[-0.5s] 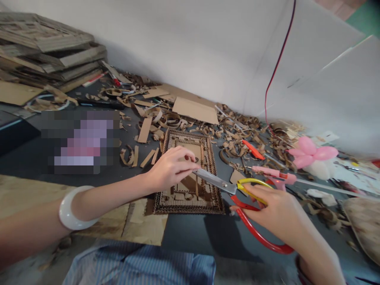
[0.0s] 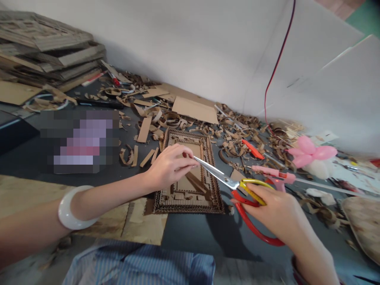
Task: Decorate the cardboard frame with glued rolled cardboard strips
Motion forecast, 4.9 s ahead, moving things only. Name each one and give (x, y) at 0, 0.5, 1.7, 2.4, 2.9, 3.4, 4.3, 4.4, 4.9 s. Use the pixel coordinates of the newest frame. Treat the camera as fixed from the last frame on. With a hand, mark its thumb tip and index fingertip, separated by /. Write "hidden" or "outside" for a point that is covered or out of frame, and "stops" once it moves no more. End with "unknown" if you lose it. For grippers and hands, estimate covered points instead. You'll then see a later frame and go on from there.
scissors with red and yellow handles: (235, 187) (262, 206) (249, 194) stops
thin cardboard strip: (196, 177) (196, 184) (191, 177) (189, 174) (190, 178) (189, 176) stops
left hand: (194, 164)/(199, 164) (164, 140)/(159, 127) (180, 161)/(181, 170) stops
right hand: (240, 196)/(242, 189) (264, 216)/(268, 214) (191, 177)/(194, 186) (190, 175)/(193, 184) (194, 170)/(195, 173) (187, 176)/(191, 179) (187, 176)/(194, 181) (187, 177)/(193, 181) (190, 176)/(192, 181)

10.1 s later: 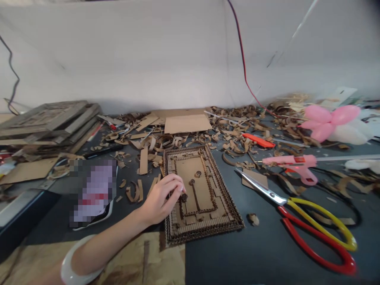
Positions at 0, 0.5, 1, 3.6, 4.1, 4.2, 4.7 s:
pink hot glue gun: (295, 164) (295, 164) (295, 164) (294, 139) (222, 171) stops
thin cardboard strip: (196, 198) (196, 198) (196, 198) (176, 174) stops
left hand: (181, 185)/(185, 195) (181, 187)/(186, 196) (182, 190)/(189, 197) (175, 180)/(182, 171) stops

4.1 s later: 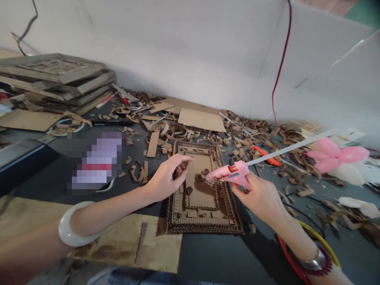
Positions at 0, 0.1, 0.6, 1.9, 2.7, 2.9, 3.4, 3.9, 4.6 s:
pink hot glue gun: (232, 173) (231, 174) (232, 174) (234, 185) (267, 178) (302, 169) (298, 181) (295, 176) (295, 176)
thin cardboard strip: (186, 164) (186, 164) (186, 165) (186, 165) (185, 165) (186, 165) (187, 165) (192, 178) (196, 188)
left hand: (184, 171)/(193, 162) (184, 171)/(193, 162) (184, 171)/(193, 163) (185, 171)/(193, 163) (186, 171)/(193, 163) (187, 171)/(193, 163) (187, 170)/(193, 164) (193, 177)/(192, 172) (197, 180)/(195, 176)
right hand: (237, 180)/(237, 174) (237, 180)/(236, 173) (239, 180)/(235, 174) (244, 189)/(236, 183) (267, 178)/(271, 178) (291, 177)/(296, 179) (291, 186)/(293, 192) (251, 200)/(243, 193) (207, 203)/(200, 196)

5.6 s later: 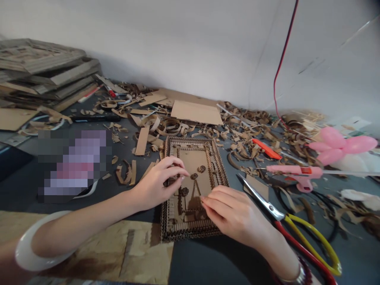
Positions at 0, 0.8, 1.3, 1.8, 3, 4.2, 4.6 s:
left hand: (182, 176)/(190, 178) (184, 193)/(199, 187) (184, 192)/(199, 187) (184, 194)/(198, 188) (183, 196)/(198, 191) stops
right hand: (206, 203)/(202, 205) (204, 205)/(199, 206) (205, 206)/(199, 207) (203, 204)/(200, 209) (207, 205)/(197, 207) (209, 205)/(197, 210) (210, 207)/(200, 215)

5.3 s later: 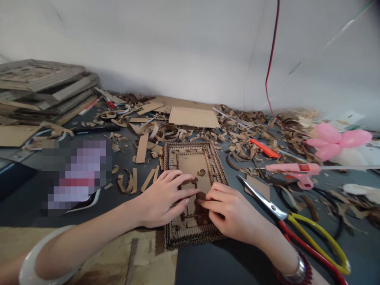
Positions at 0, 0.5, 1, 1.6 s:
left hand: (186, 199)/(201, 193) (188, 199)/(201, 189) (186, 199)/(201, 188) (180, 185)/(188, 184)
right hand: (210, 205)/(203, 212) (209, 204)/(201, 208) (210, 205)/(200, 209) (219, 189)/(206, 179)

